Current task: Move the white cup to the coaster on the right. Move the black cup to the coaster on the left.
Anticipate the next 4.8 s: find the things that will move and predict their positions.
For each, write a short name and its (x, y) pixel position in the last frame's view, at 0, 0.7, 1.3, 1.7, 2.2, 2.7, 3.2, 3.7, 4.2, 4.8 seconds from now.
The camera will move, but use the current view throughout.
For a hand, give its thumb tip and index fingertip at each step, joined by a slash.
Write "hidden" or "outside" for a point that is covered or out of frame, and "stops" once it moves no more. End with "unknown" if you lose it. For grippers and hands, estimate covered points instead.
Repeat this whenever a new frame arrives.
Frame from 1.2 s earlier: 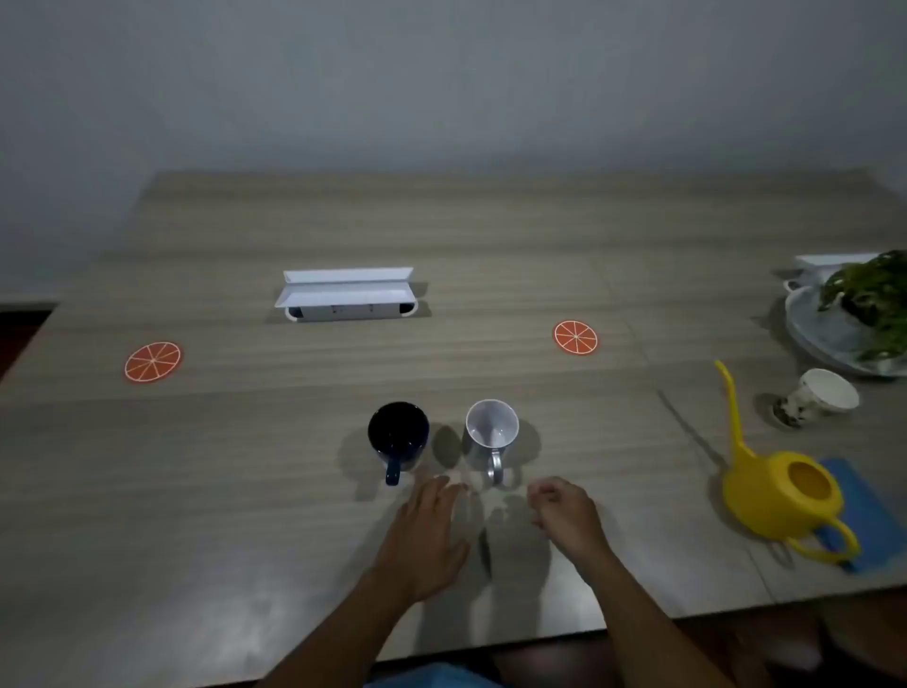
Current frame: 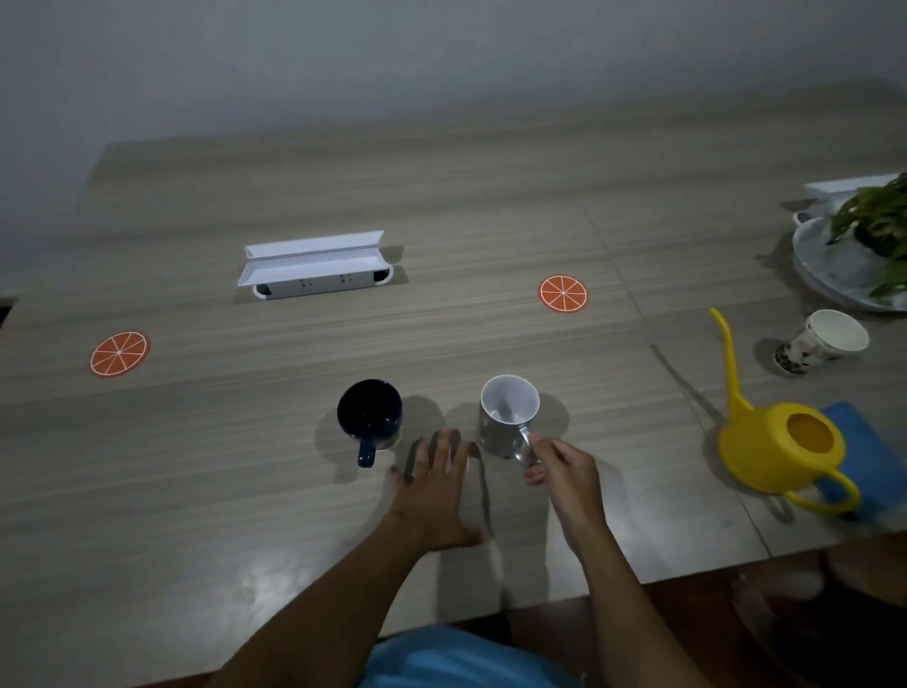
white mug: (507, 413) (564, 299) (572, 266) (575, 277) stops
black mug: (370, 416) (370, 416) (370, 416) (370, 416) (370, 416) (370, 416) (370, 416) (372, 415) (346, 407) (143, 395)
left hand: (485, 540)/(461, 440) (518, 442)/(487, 348) (517, 440)/(486, 348) (516, 441)/(485, 349) (516, 441)/(485, 350) (439, 503)/(437, 454) (370, 469)/(361, 453) (361, 450)/(377, 456) (329, 428)/(341, 452) (145, 424)/(151, 441)
right hand: (535, 439)/(523, 456) (572, 323)/(556, 326) (585, 286)/(572, 287) (588, 296)/(574, 301) (570, 331)/(566, 324) (477, 447)/(480, 428) (452, 485)/(469, 434) (453, 484)/(469, 434) (428, 493)/(437, 441) (245, 510)/(268, 438)

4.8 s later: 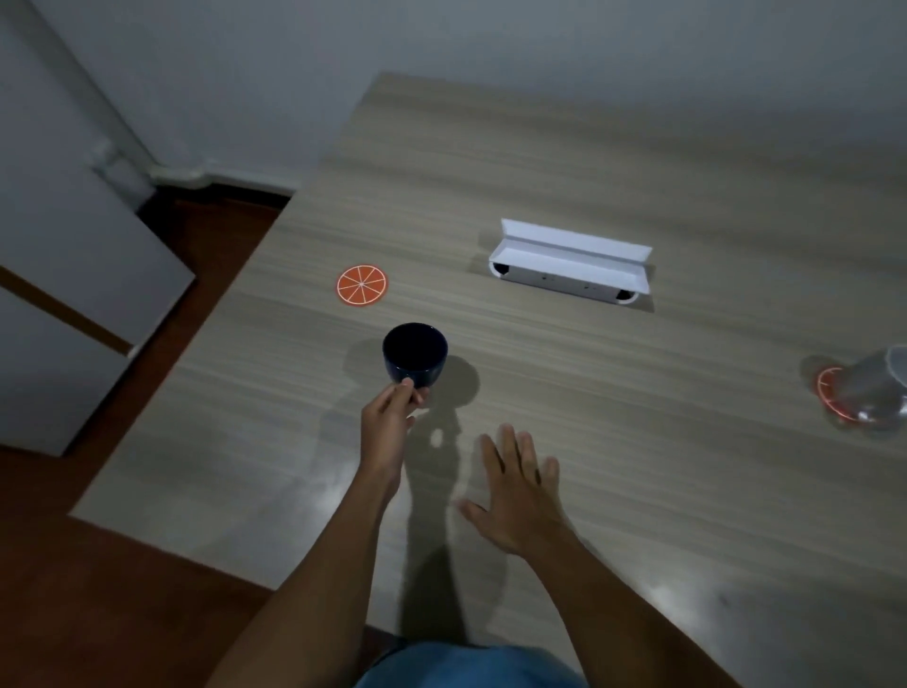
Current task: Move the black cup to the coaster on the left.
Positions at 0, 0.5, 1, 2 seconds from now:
black mug: (415, 355) (351, 285) (350, 252) (351, 256)
left hand: (411, 384)/(419, 407) (341, 315)/(345, 320) (339, 276)/(343, 282) (348, 283)/(354, 286)
right hand: (457, 496)/(487, 431) (437, 491)/(483, 428) stops

